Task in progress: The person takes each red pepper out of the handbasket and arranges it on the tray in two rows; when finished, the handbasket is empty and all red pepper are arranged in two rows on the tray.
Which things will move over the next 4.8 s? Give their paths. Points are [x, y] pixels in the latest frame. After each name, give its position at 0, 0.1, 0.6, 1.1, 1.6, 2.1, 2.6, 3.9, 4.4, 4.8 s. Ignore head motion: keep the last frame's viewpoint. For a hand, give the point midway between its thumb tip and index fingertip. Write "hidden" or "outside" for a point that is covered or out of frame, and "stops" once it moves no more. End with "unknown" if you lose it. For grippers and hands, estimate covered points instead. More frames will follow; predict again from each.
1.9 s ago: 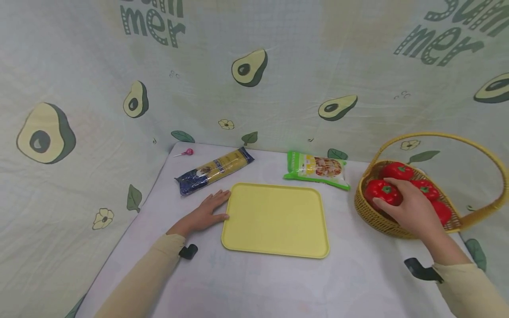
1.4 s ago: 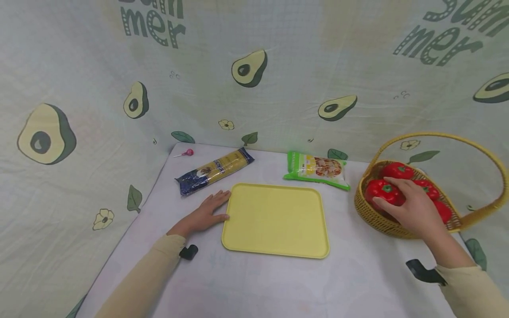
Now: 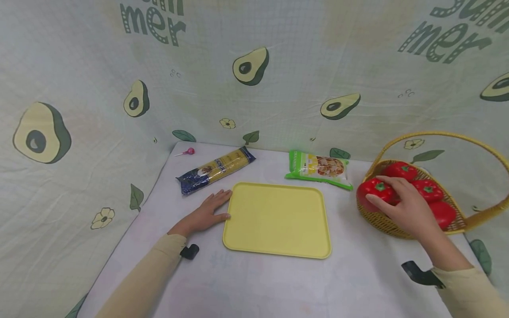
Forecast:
red bell pepper: [375, 193] [372, 194] [361, 197] [346, 200] [334, 201] [321, 200] [310, 198] [282, 194] [272, 191] [263, 190]
right hand: [378, 189] [376, 191] [365, 195] [348, 198] [334, 198] [320, 197] [309, 196] [280, 192] [269, 190] [260, 188]

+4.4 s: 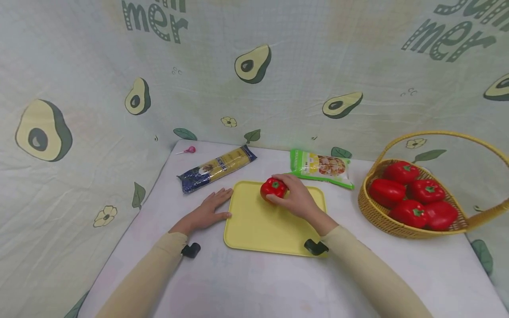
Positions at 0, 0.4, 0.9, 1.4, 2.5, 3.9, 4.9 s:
red bell pepper: [274, 190] [264, 188] [257, 185] [251, 185] stops
right hand: [271, 188] [262, 187] [253, 184] [248, 182] [245, 181] [256, 183] [271, 191]

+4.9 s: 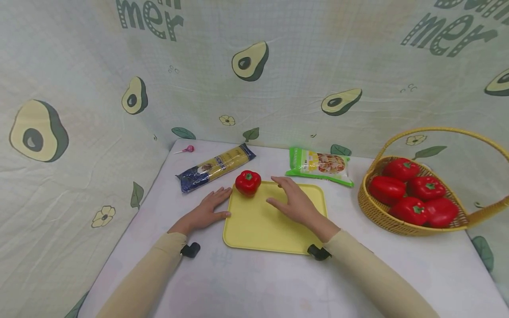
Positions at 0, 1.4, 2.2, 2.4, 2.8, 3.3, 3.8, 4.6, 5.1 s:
right hand: [270, 190] [303, 195] [330, 194] [339, 191] [357, 190] [382, 193] [408, 194] [420, 203] [416, 205]

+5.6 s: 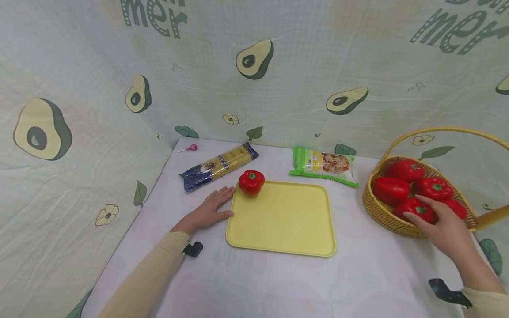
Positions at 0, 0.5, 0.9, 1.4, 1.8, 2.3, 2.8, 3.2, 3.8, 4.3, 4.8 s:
red bell pepper: [415, 211] [416, 210] [419, 210] [423, 209] [425, 209] [426, 208] [420, 207] [412, 206] [399, 207] [384, 208] [366, 210]
right hand: [420, 206] [423, 203] [427, 202] [432, 200] [433, 199] [435, 197] [427, 196] [419, 195] [403, 197] [386, 202] [366, 208]

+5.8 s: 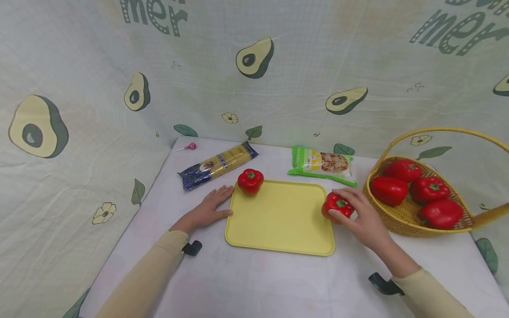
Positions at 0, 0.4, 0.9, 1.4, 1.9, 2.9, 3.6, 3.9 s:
red bell pepper: [338, 207] [328, 205] [316, 202] [306, 195] [298, 189] [287, 184] stops
right hand: [335, 204] [326, 202] [311, 198] [302, 192] [293, 186] [282, 181] stops

